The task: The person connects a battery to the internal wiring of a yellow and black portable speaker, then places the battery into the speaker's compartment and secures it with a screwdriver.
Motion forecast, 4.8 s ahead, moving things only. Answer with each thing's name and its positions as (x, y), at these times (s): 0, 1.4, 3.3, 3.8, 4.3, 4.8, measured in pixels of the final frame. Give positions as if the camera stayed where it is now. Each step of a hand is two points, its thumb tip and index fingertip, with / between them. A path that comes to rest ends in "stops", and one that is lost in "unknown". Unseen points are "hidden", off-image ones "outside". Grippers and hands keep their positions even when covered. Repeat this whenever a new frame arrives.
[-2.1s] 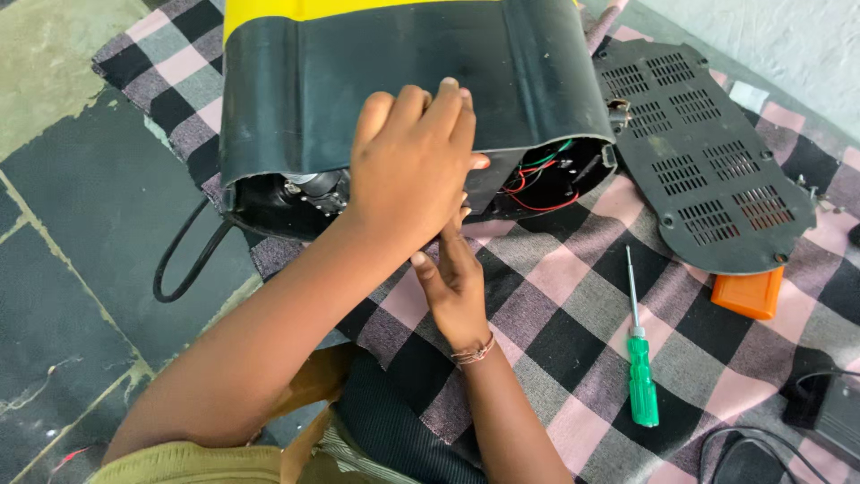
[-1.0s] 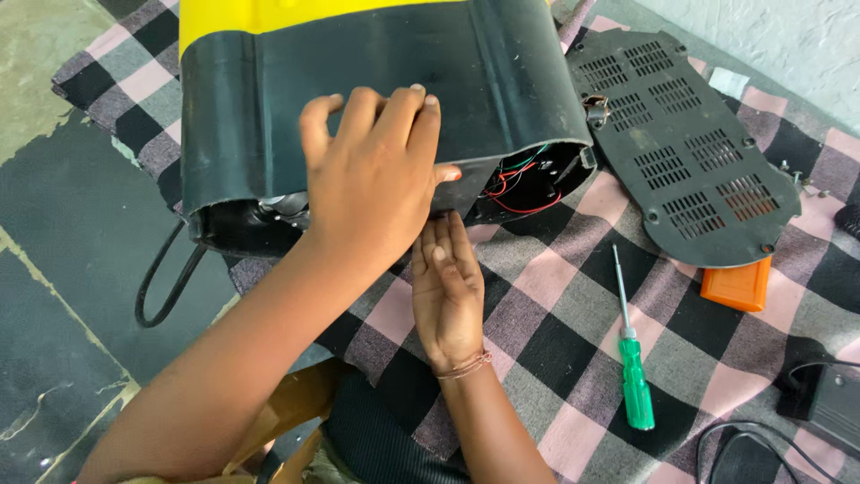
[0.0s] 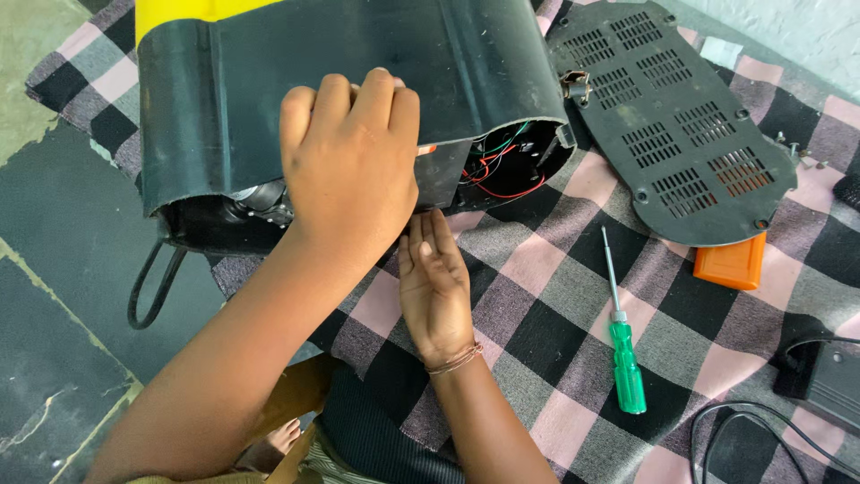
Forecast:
black plastic battery bracket: hidden hidden outside (664, 370) (439, 254) (420, 193)
left hand: (387, 129)/(390, 108) (430, 153)/(398, 119) unknown
right hand: (425, 244)/(433, 208) (407, 257)/(411, 209) outside outside (461, 262)/(438, 248) (420, 207)/(417, 186)

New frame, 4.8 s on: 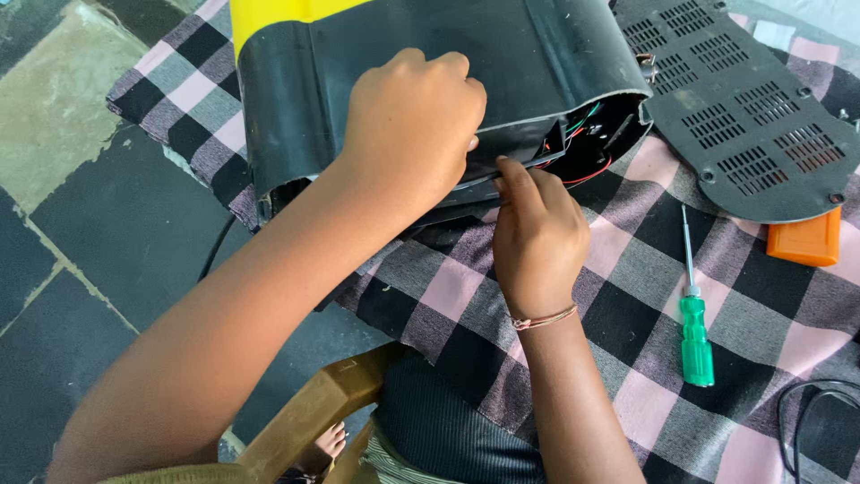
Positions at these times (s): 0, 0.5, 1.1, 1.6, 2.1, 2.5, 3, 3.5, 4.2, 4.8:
black plastic battery bracket: (504, 167) (513, 153) (507, 165) (502, 167) (500, 155) (506, 148) (511, 150) (485, 158) (485, 152) (481, 149)
left hand: (465, 137)/(454, 120) (467, 134)/(458, 121) (468, 135)/(456, 119) (468, 136)/(459, 117) (463, 129)/(455, 120) (467, 132)/(456, 123) (455, 179)/(446, 125) (453, 211)/(418, 187) (442, 170)/(416, 141) (408, 150)/(413, 154)
right hand: (503, 181)/(502, 159) (511, 167)/(511, 148) (452, 185)/(509, 157) (462, 183)/(490, 170) (472, 169)/(507, 151) (477, 153)/(537, 139) (484, 145)/(536, 160) (474, 148)/(515, 172) (460, 159)/(511, 175) (457, 146)/(508, 168)

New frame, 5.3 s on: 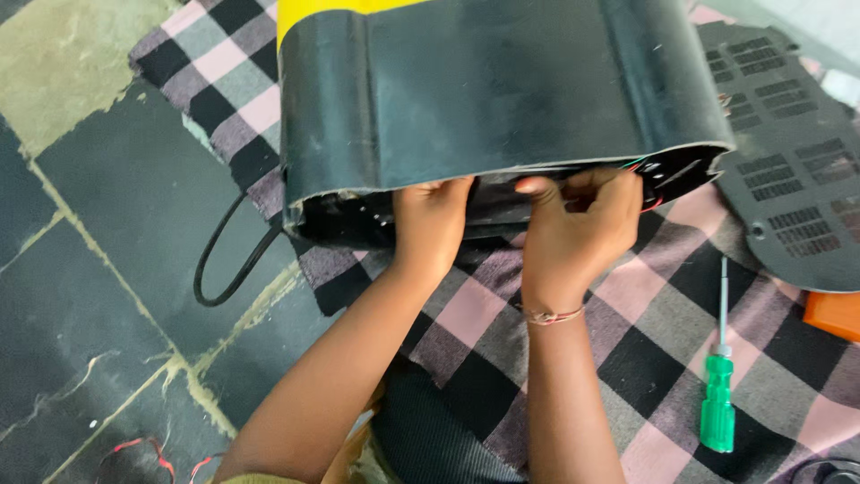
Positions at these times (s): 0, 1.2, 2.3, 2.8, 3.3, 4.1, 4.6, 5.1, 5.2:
black plastic battery bracket: (544, 172) (570, 180) (560, 170) (579, 163) (600, 170) (577, 172) (568, 172) (610, 163) (610, 163)
left hand: (472, 160)/(474, 160) (498, 192)/(485, 160) (466, 148)/(472, 170) (465, 155)/(470, 159) (482, 163)/(478, 144) (463, 163)/(460, 162) (449, 160)/(443, 160) (517, 207)/(482, 188) (517, 209)/(479, 188)
right hand: (521, 165)/(575, 193) (494, 237)/(546, 185) (491, 250)/(538, 184) (496, 258)/(559, 191) (534, 246)/(584, 186) (564, 234)/(583, 178) (579, 228)/(581, 172) (575, 221)/(588, 164) (574, 220)/(589, 164)

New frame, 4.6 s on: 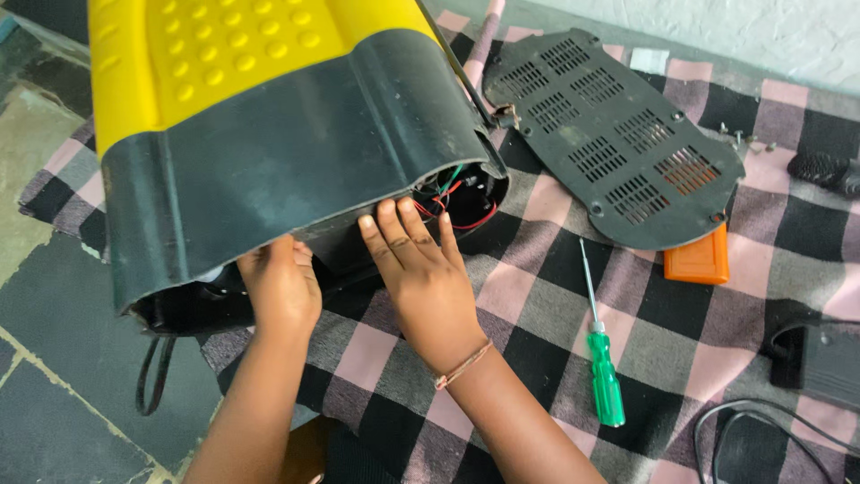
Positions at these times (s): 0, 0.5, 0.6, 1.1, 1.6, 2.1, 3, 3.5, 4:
black plastic battery bracket: (349, 216) (378, 201) stops
left hand: (283, 221)/(277, 223) (359, 247)/(313, 241) (360, 249)/(311, 241) (361, 267)/(359, 219) (381, 224)/(369, 184) (376, 198)/(363, 136) (389, 231)/(374, 185) unknown
right hand: (389, 260)/(363, 213) (389, 253)/(372, 203) (389, 252)/(372, 203) (404, 246)/(380, 203) (407, 248)/(380, 207) (416, 248)/(404, 239) outside outside outside

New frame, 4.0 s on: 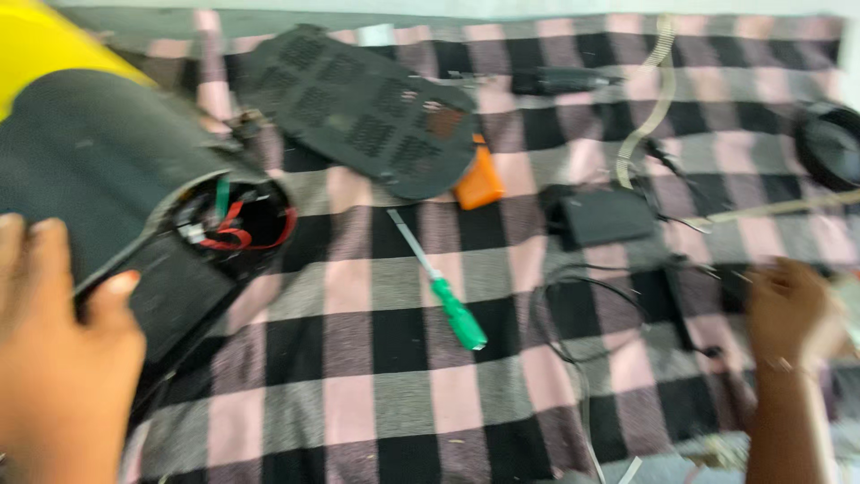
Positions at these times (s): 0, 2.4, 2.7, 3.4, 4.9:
small metal screw: hidden (727, 277) (621, 275) (229, 266) hidden
right hand: (744, 273)/(748, 271) (748, 284)/(748, 276) (741, 263)/(738, 269) (237, 248)/(249, 233) (160, 253)/(161, 249)

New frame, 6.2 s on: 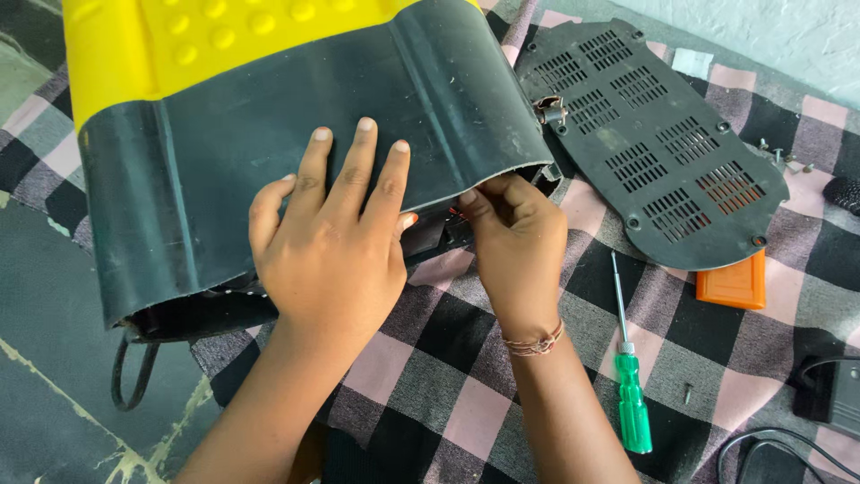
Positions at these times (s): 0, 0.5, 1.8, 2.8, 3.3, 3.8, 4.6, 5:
green-handled screwdriver: (626, 364) (626, 364) (626, 364) (626, 364) (657, 351) (544, 320) stops
right hand: (467, 190)/(467, 188) (468, 191)/(470, 187) (460, 206)/(465, 198) (570, 333)/(570, 322) (669, 413)/(697, 401) (563, 391)/(590, 352) (546, 384)/(572, 347) (550, 384)/(579, 347)

